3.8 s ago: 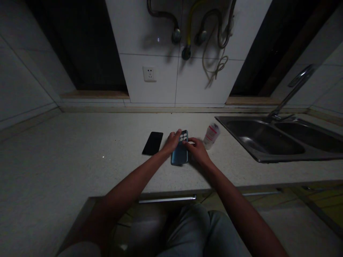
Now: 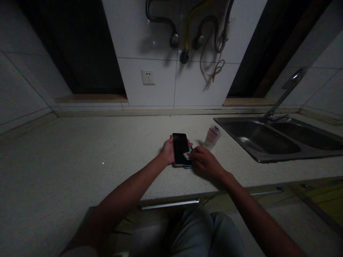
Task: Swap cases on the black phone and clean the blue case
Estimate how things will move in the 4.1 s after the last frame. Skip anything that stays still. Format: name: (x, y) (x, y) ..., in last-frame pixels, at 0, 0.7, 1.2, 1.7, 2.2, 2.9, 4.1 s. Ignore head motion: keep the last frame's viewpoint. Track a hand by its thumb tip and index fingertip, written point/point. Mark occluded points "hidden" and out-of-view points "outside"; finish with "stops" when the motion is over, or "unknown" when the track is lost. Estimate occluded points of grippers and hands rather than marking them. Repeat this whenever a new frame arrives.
smartphone with black screen and white back: (181, 149) (181, 153) (180, 149) (181, 150) (174, 142) (178, 146) (174, 142)
small white cleaning wipe: (187, 155) (173, 142) (182, 140) (171, 136) (175, 156) (179, 141) (175, 156)
left hand: (173, 135)/(187, 138) (170, 134)/(183, 136) (172, 134)/(185, 137) (169, 134)/(181, 135) (165, 134)/(177, 132) (170, 132)/(181, 133) (166, 131)/(175, 132)
right hand: (192, 158)/(186, 157) (175, 142)/(171, 144) (188, 144)/(183, 144) (175, 140)/(170, 141) (181, 156)/(176, 158) (183, 138)/(180, 137) (177, 154)/(174, 155)

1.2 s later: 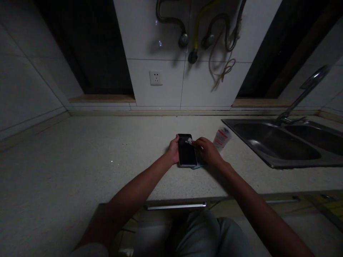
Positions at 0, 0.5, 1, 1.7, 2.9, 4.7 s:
smartphone with black screen and white back: (186, 151) (188, 151) (181, 143) (184, 147) (181, 143) (185, 152)
small white cleaning wipe: (189, 141) (178, 137) (182, 158) (186, 142) (182, 157) (194, 135)
left hand: (179, 134)/(192, 138) (176, 134)/(188, 136) (171, 134)/(183, 133) (176, 133)/(188, 134) (173, 131)/(182, 132) (180, 132)/(191, 138)
right hand: (195, 146)/(190, 145) (182, 141)/(177, 141) (188, 158)/(183, 160) (190, 140)/(187, 138) (184, 155)/(181, 156) (197, 137)/(193, 130)

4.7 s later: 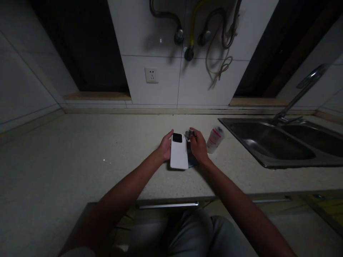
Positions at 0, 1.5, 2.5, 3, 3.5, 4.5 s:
smartphone with black screen and white back: (179, 151) (178, 154) (167, 141) (169, 142) (168, 143) (167, 145)
left hand: (174, 131)/(185, 137) (175, 133)/(184, 138) (158, 132)/(169, 132) (159, 134)/(171, 134) (159, 133)/(170, 134) (166, 127)/(171, 134)
right hand: (191, 136)/(187, 129) (183, 144)/(176, 135) (176, 154)/(170, 148) (171, 158)/(165, 156) (176, 153)/(172, 151) (192, 139)/(189, 135)

